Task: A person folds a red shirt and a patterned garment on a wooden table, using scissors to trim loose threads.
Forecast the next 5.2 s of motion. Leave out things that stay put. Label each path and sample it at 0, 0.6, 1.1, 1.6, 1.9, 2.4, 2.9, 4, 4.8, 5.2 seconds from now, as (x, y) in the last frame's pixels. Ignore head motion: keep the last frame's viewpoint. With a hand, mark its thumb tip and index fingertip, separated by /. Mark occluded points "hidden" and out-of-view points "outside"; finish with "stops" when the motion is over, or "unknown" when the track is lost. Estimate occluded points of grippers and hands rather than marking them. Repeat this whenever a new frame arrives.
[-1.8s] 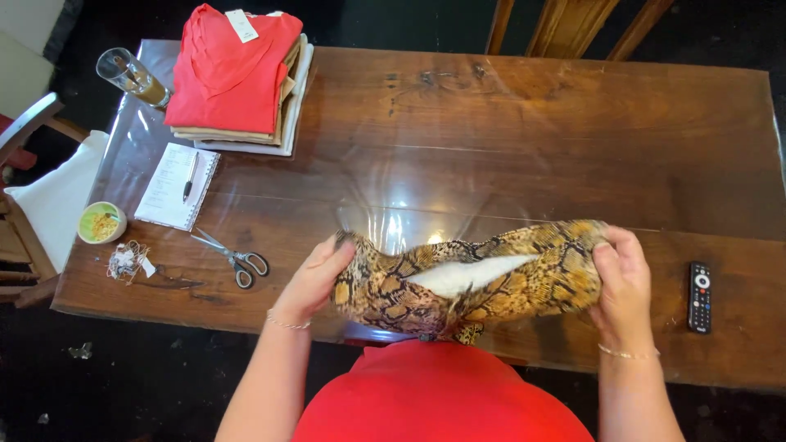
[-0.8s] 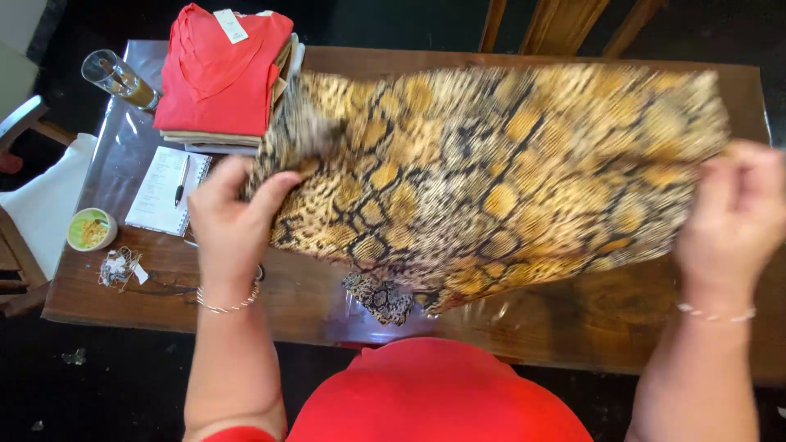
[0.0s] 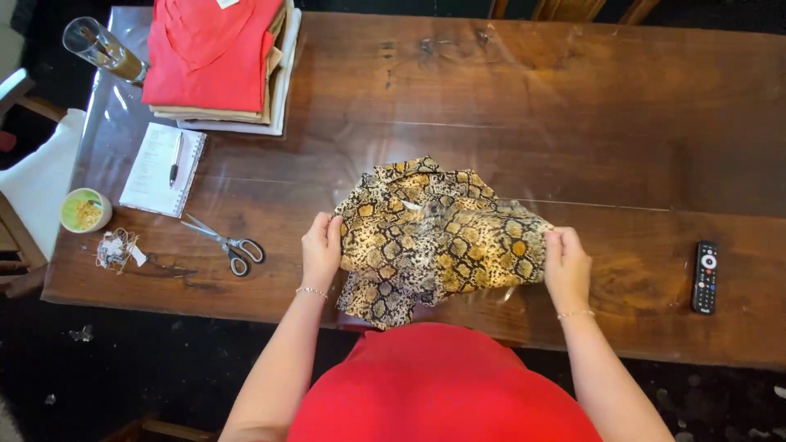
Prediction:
left hand: (340, 222)/(342, 230) (419, 252)/(420, 225) (422, 258)/(419, 228) (415, 255)/(425, 253) (404, 287)/(416, 283) (398, 298)/(410, 293) (406, 283)/(407, 269) (411, 279)/(413, 263) (409, 278)/(406, 258) (392, 250)/(388, 246)
right hand: (547, 236)/(543, 241) (447, 253)/(442, 220) (442, 254)/(434, 227) (459, 260)/(445, 243) (464, 287)/(454, 284) (458, 301)/(452, 299) (461, 293)/(461, 286) (420, 258)/(431, 260) (431, 258)/(429, 261) (437, 259)/(440, 262)

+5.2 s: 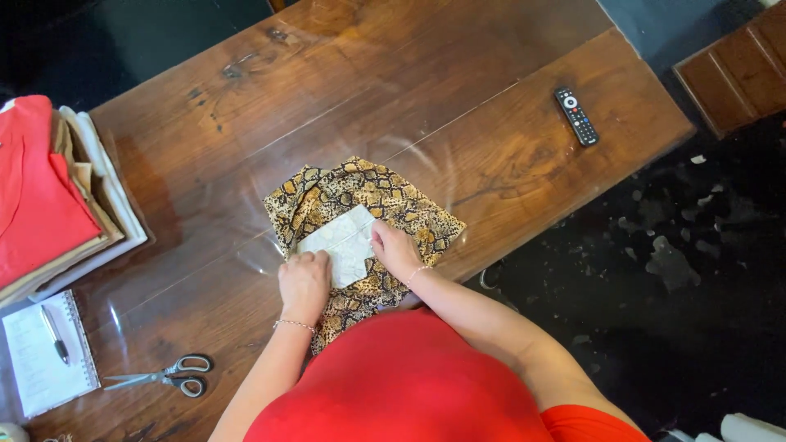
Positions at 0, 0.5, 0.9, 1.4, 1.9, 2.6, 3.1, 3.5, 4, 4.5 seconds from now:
snakeskin-print leggings: (354, 239) (353, 240) (355, 241) (356, 243) (356, 242) (355, 242) (356, 241) (353, 247) (333, 219) (363, 232)
left hand: (330, 265)/(324, 264) (304, 270)/(286, 260) (303, 269)/(289, 261) (302, 270)/(289, 259) (303, 268)/(288, 260) (302, 265)/(288, 263) (299, 265)/(285, 261) (280, 254)/(281, 254) (172, 216)/(189, 220) (270, 233)/(289, 227)
right hand: (372, 245)/(376, 245) (391, 249)/(387, 241) (409, 246)/(400, 233) (406, 246)/(403, 237) (406, 247)/(402, 239) (409, 249)/(406, 242) (414, 238)/(415, 236) (430, 202)/(433, 199) (459, 149)/(437, 162) (443, 175)/(428, 178)

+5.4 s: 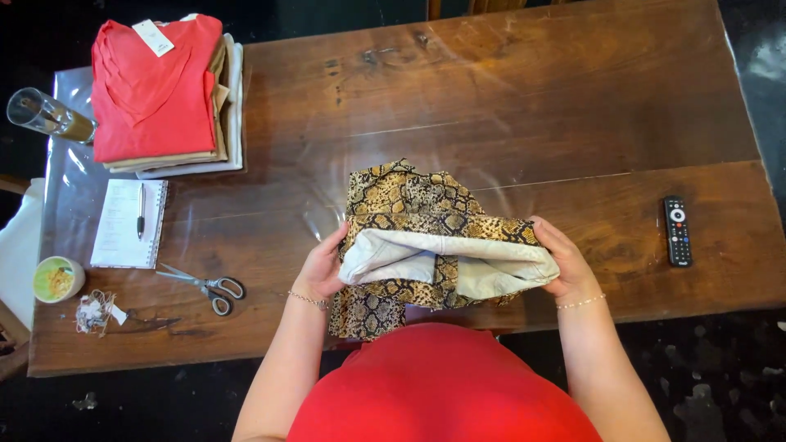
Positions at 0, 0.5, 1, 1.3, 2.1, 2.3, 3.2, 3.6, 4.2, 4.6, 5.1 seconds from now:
snakeskin-print leggings: (424, 252) (419, 241) (425, 239) (425, 235) (434, 233) (434, 232) (422, 223) (417, 130) (409, 157) (423, 187) (452, 183)
left hand: (348, 227)/(372, 225) (386, 245)/(383, 200) (374, 230)/(382, 213) (373, 232)/(376, 209) (362, 237)/(367, 199) (370, 239)/(365, 194) (337, 237)/(336, 239) (347, 102)/(340, 65) (370, 252)/(360, 249) (312, 223)/(317, 215) (390, 225)/(379, 210)
right hand: (533, 225)/(523, 220) (520, 224)/(521, 201) (514, 224)/(501, 208) (507, 222)/(508, 204) (519, 207)/(512, 208) (516, 204)/(506, 208) (550, 225)/(542, 199) (520, 113)/(537, 64) (466, 198)/(479, 191) (535, 138)/(523, 120) (447, 220)/(458, 197)

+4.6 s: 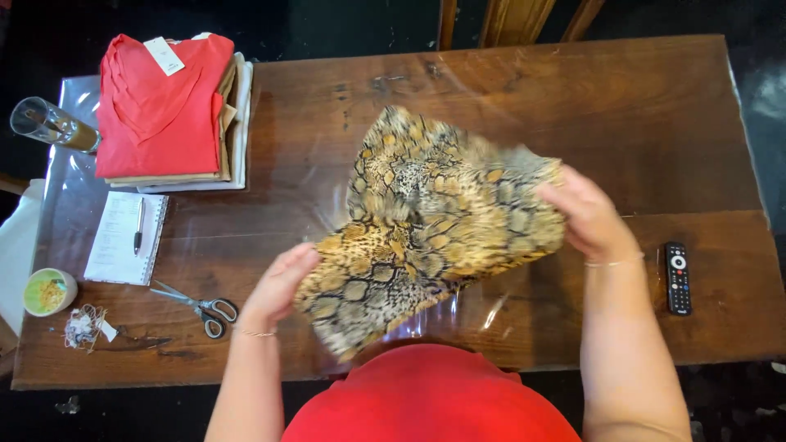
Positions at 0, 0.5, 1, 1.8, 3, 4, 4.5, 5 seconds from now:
snakeskin-print leggings: (424, 227) (453, 217) (450, 222) (444, 218) (452, 213) (457, 222) stops
left hand: (310, 256)/(315, 246) (388, 255)/(378, 238) (379, 280)/(369, 274) (385, 298)/(386, 273) (390, 275)/(379, 251) (381, 267)/(380, 256) (396, 284)/(391, 265) (402, 300)/(396, 297)
right hand: (539, 188)/(528, 168) (446, 257)/(458, 231) (399, 309)/(396, 286) (399, 298)/(398, 291) (387, 282)/(396, 272) (423, 251)/(424, 248) (423, 261)/(420, 256) (444, 259)/(437, 255)

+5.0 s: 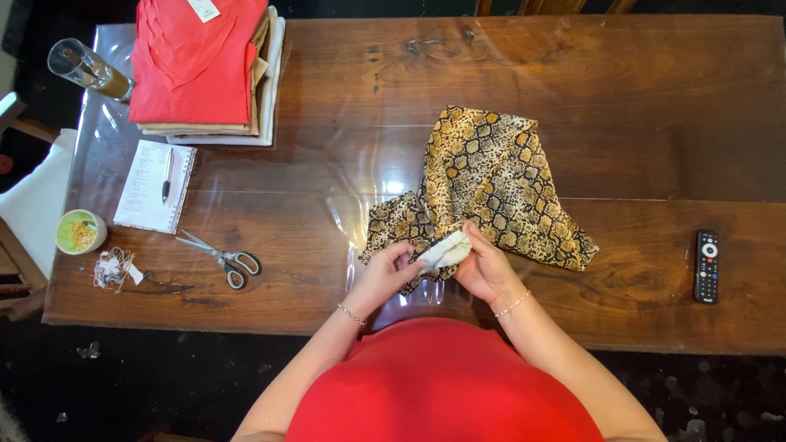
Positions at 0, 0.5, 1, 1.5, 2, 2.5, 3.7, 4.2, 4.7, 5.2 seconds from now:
snakeskin-print leggings: (483, 194) (481, 195) (480, 199) (478, 201) (478, 200) (488, 196) (501, 195) (493, 187) (485, 185) (488, 191)
black-handled scissors: (222, 257) (222, 257) (222, 257) (222, 257) (222, 257) (222, 257) (256, 270) (411, 309) (388, 311) (368, 305)
left hand: (421, 267)/(415, 264) (410, 249)/(414, 244) (434, 271)/(434, 260) (436, 265)/(444, 261) (438, 268)/(435, 247) (416, 272)/(411, 268) (369, 288)/(370, 286) (366, 294)/(364, 291) (363, 301)/(360, 301) (348, 296)/(346, 295)
right hand: (465, 231)/(458, 226) (467, 232)/(465, 236) (463, 241)/(458, 239) (445, 270)/(440, 257) (455, 259)/(456, 260) (407, 265)/(411, 265) (274, 272)/(264, 259) (421, 315)/(430, 321) (383, 323)/(406, 325) (368, 326)/(387, 321)

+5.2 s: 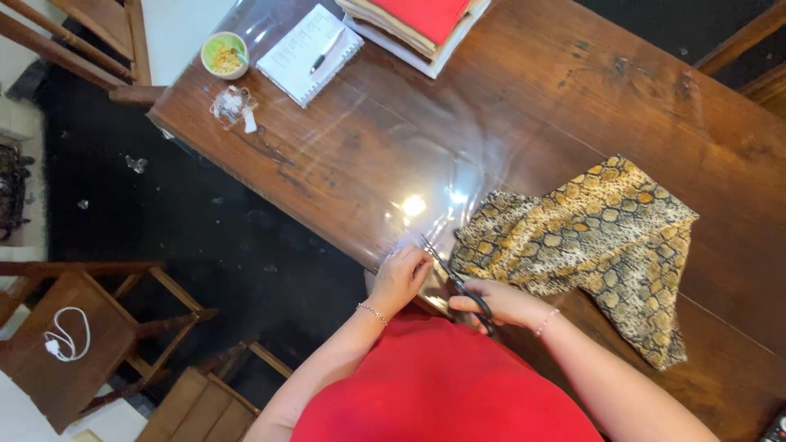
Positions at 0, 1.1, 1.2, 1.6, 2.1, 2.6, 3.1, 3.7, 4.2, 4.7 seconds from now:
black-handled scissors: (459, 284) (403, 182) (404, 181) (394, 175) stops
left hand: (430, 262)/(429, 260) (242, 124)/(237, 125) (240, 121)/(243, 107) (404, 247)/(412, 237) (470, 280)/(469, 271) (499, 264)/(495, 255) (498, 241)/(510, 224) (462, 256)/(469, 250) (501, 248)/(487, 249) (515, 271)/(509, 262)
right hand: (445, 301)/(458, 307) (420, 211)/(421, 181) (422, 202)/(422, 180) (509, 229)/(503, 222) (492, 300)/(493, 277) (528, 293)/(528, 280) (598, 261)/(602, 265) (538, 258)/(536, 243) (506, 271)/(516, 269) (504, 281)/(517, 280)

